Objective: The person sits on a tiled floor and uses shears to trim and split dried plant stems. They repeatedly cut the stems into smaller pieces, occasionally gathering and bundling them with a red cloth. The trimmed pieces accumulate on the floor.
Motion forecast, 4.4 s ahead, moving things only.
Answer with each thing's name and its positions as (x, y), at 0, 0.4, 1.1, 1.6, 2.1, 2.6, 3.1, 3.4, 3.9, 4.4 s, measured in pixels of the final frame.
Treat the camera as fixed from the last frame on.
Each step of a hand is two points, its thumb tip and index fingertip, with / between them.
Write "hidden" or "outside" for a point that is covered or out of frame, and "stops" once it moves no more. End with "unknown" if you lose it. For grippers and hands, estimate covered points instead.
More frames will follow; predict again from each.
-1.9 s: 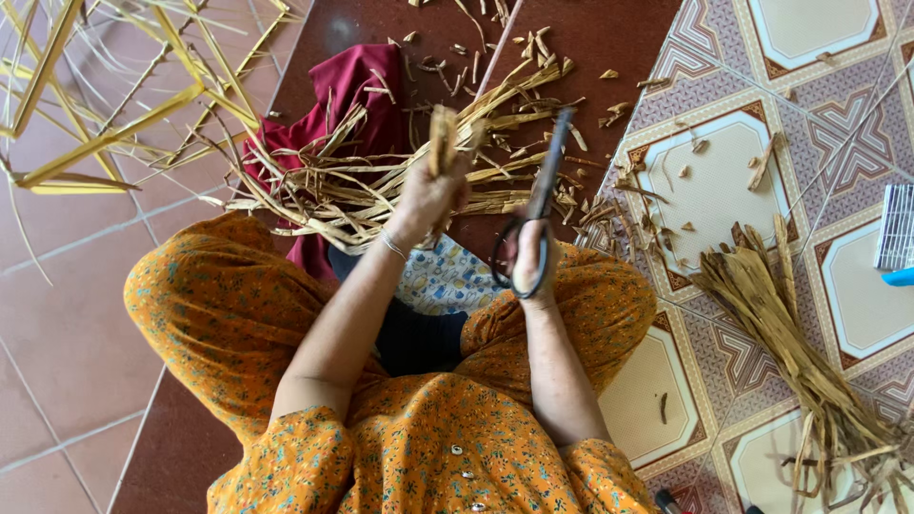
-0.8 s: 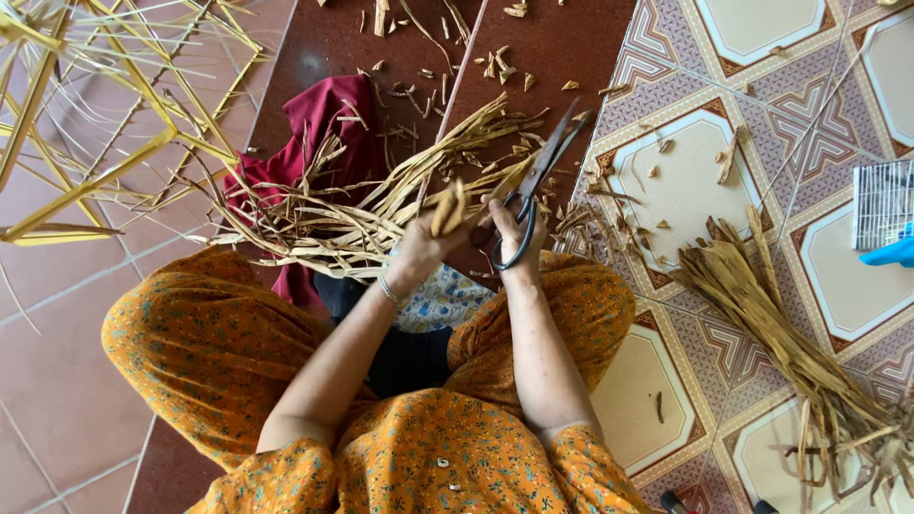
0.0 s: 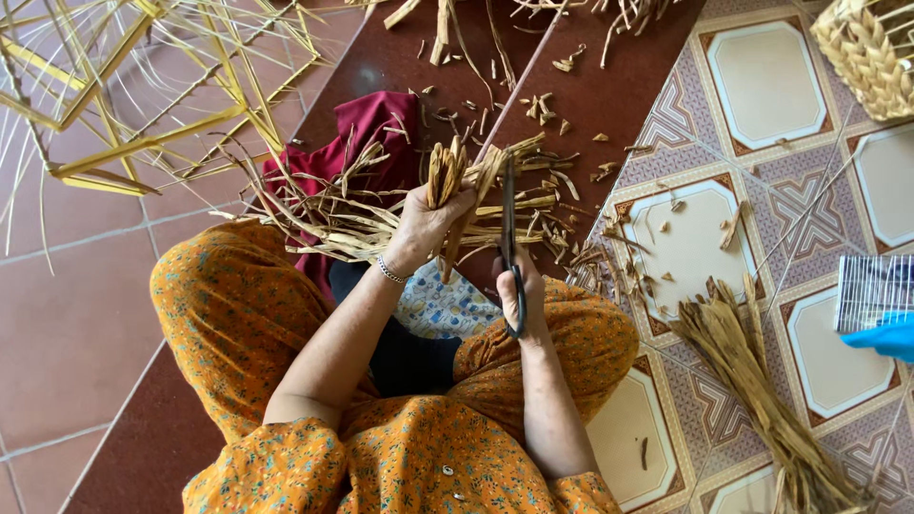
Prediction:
black-handled metal shears: (508, 248) (502, 248) (496, 247) (553, 239) (515, 259) (531, 243) (521, 241) (522, 240) (575, 216) (580, 219)
bundle of dried plant stems: (444, 188) (444, 192) (441, 193) (414, 168) (472, 169) (480, 145) (452, 187) (453, 189) (473, 206) (470, 204)
left hand: (469, 196)/(473, 191) (471, 203)/(469, 198) (466, 204)/(465, 207) (431, 157)/(437, 164) (494, 172)/(478, 168) (498, 152)/(498, 148) (479, 194)/(483, 195) (481, 201)/(483, 201) (497, 224)/(499, 224) (494, 218)/(503, 218)
right hand: (504, 273)/(500, 239) (493, 275)/(494, 241) (500, 274)/(485, 246) (563, 241)/(528, 238) (524, 246)/(497, 263) (535, 247)/(511, 253) (519, 262)/(511, 230) (516, 260)/(507, 239) (534, 221)/(554, 202) (526, 225)/(559, 206)

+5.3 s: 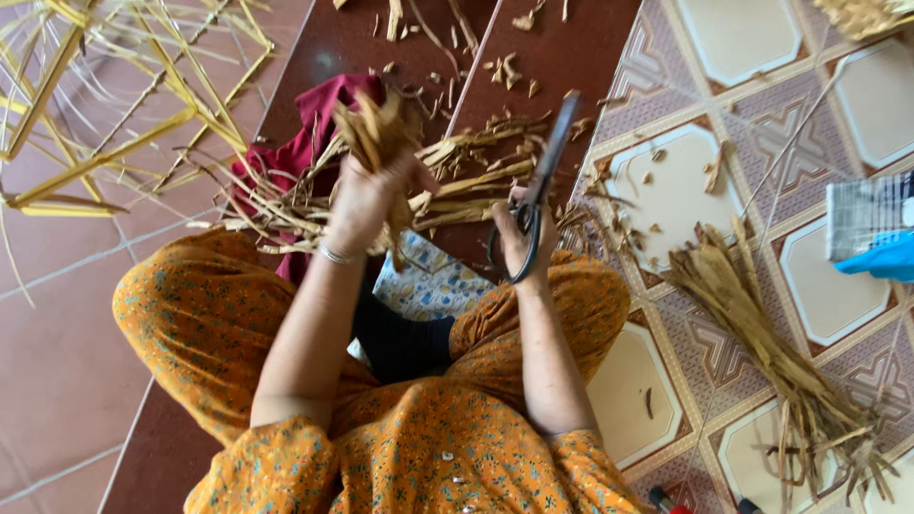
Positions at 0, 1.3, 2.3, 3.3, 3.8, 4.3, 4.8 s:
black-handled metal shears: (536, 197) (515, 241) (502, 228) (486, 247) (488, 236) (479, 224) (533, 213)
bundle of dried plant stems: (380, 154) (436, 163) (433, 188) (415, 175) (415, 174) (423, 174) (420, 162)
left hand: (413, 149)/(422, 156) (461, 172)/(458, 164) (461, 210)/(462, 195) (427, 179)/(417, 172) (444, 176)/(441, 167) (452, 179)/(453, 177) (436, 154)/(437, 151)
right hand: (501, 209)/(514, 195) (503, 246)/(497, 242) (495, 241)/(485, 224) (493, 234)/(468, 254) (487, 245)/(475, 235) (473, 239)/(471, 221) (534, 231)/(509, 221)

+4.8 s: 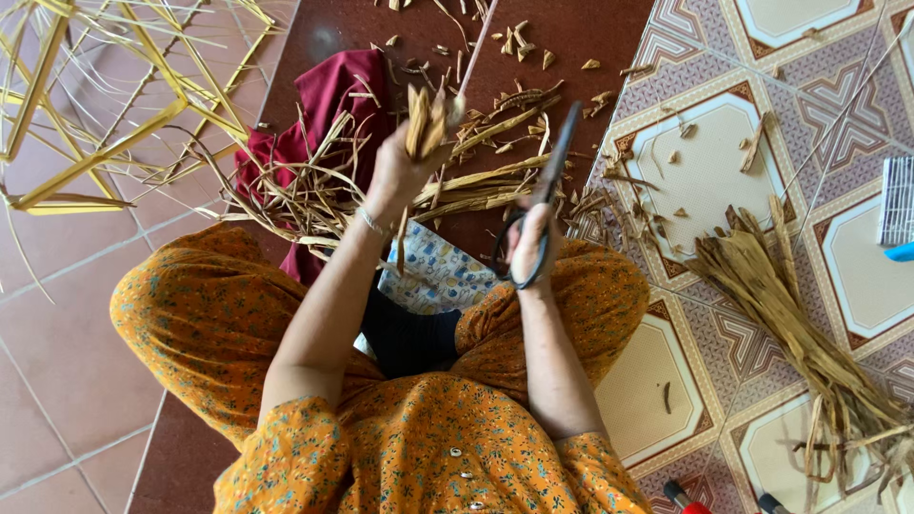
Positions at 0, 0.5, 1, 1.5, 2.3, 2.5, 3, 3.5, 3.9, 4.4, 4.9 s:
black-handled metal shears: (541, 197) (553, 216) (515, 205) (537, 191) (493, 208) (531, 194) (627, 222) (549, 205) (510, 202) (508, 198) (591, 206)
bundle of dried plant stems: (418, 143) (461, 154) (426, 169) (429, 183) (425, 157) (428, 160) (463, 187) (449, 155) (420, 165) (428, 157) (409, 147)
left hand: (435, 134)/(438, 129) (468, 156)/(466, 150) (454, 174)/(450, 157) (457, 195)/(457, 177) (461, 162)/(465, 144) (460, 160)/(466, 147) (504, 178)/(502, 172) (481, 165)/(482, 154) (445, 187)/(448, 184) (460, 160)/(464, 134) (444, 134)/(437, 125)
right hand: (542, 218)/(516, 204) (560, 216)/(529, 213) (543, 203)/(493, 205) (533, 207)/(514, 191) (489, 230)/(481, 204) (533, 213)/(502, 200) (644, 229)/(602, 210) (557, 217)/(528, 209) (506, 223)/(500, 194) (502, 219)/(488, 211) (612, 204)/(563, 197)

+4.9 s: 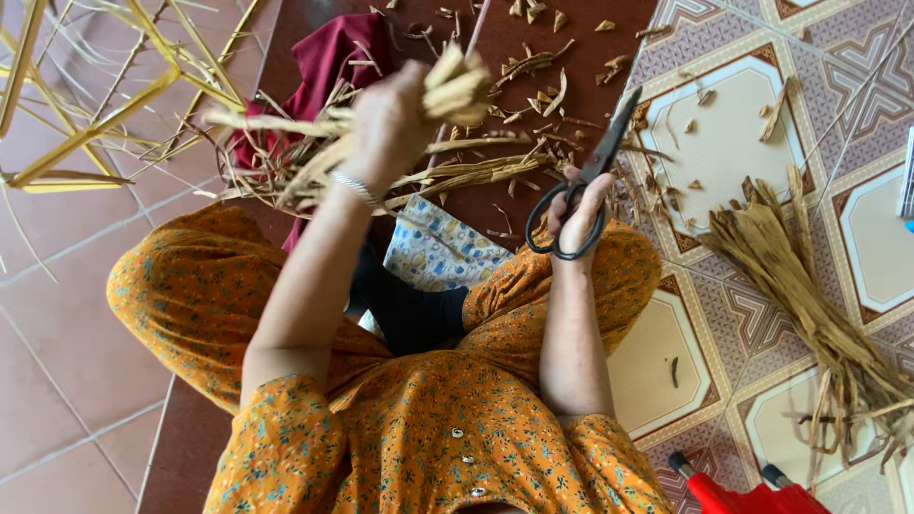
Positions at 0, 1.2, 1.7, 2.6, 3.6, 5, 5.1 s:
black-handled metal shears: (590, 180) (495, 174) (491, 174) (603, 169) (512, 202) (379, 187) (382, 184)
bundle of dried plant stems: (400, 114) (412, 120) (412, 120) (421, 145) (424, 95) (272, 182) (266, 182)
left hand: (437, 101)/(429, 91) (449, 129)/(452, 124) (447, 131)/(447, 117) (459, 136)/(444, 132) (459, 107)/(460, 84) (297, 178)/(288, 152) (293, 177)/(285, 153)
right hand: (612, 177)/(562, 171) (493, 194)/(488, 165) (494, 197)/(488, 163) (617, 175)/(567, 174) (505, 216)/(504, 212) (382, 213)/(378, 192) (385, 213)/(380, 190)

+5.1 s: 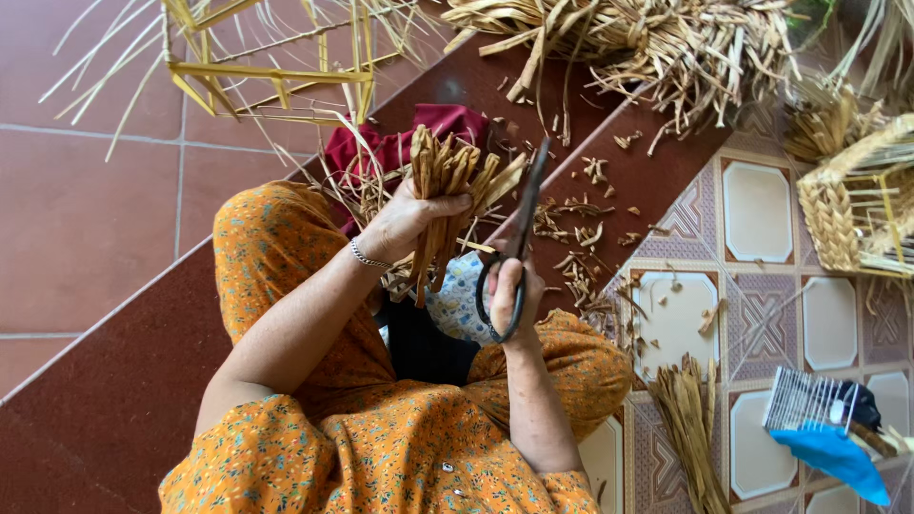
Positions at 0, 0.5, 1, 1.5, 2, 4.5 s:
black-handled metal shears: (517, 243) (502, 251) (499, 246) (541, 282) stops
bundle of dried plant stems: (441, 193) (444, 195) (442, 192) (447, 210) (467, 223) (541, 138)
left hand: (468, 202)/(470, 182) (472, 203)/(473, 185) (469, 209)/(474, 185) (472, 212)/(474, 173) (485, 233)/(506, 200) unknown
right hand: (512, 264)/(495, 245) (494, 282)/(498, 238) (496, 274)/(483, 263) (523, 280)/(540, 287) (556, 273)/(573, 294) (801, 228)/(807, 244)

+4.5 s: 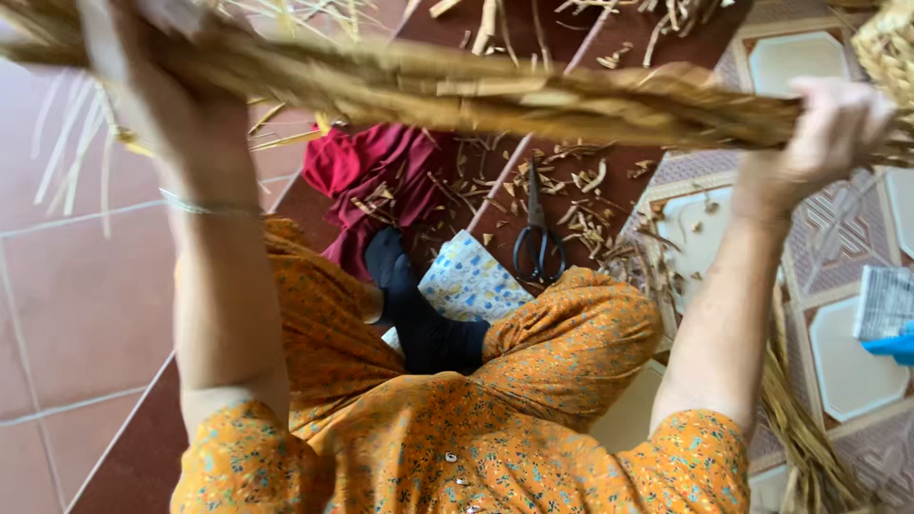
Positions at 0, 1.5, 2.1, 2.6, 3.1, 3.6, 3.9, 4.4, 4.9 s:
black-handled metal shears: (536, 228) (536, 228) (536, 228) (536, 228) (534, 226) (553, 232) (555, 216) (595, 199) (533, 230)
bundle of dried plant stems: (457, 93) (497, 170) (444, 154) (440, 162) (428, 161) (419, 162) (423, 170) (427, 172) (445, 178)
right hand: (763, 85)/(774, 101) (694, 172)/(697, 165) (722, 171)/(723, 165) (605, 213)/(607, 214) (535, 255)/(547, 235) (566, 258)/(535, 229) (560, 232)/(534, 213) (604, 221)/(578, 188) (539, 260)/(524, 227)

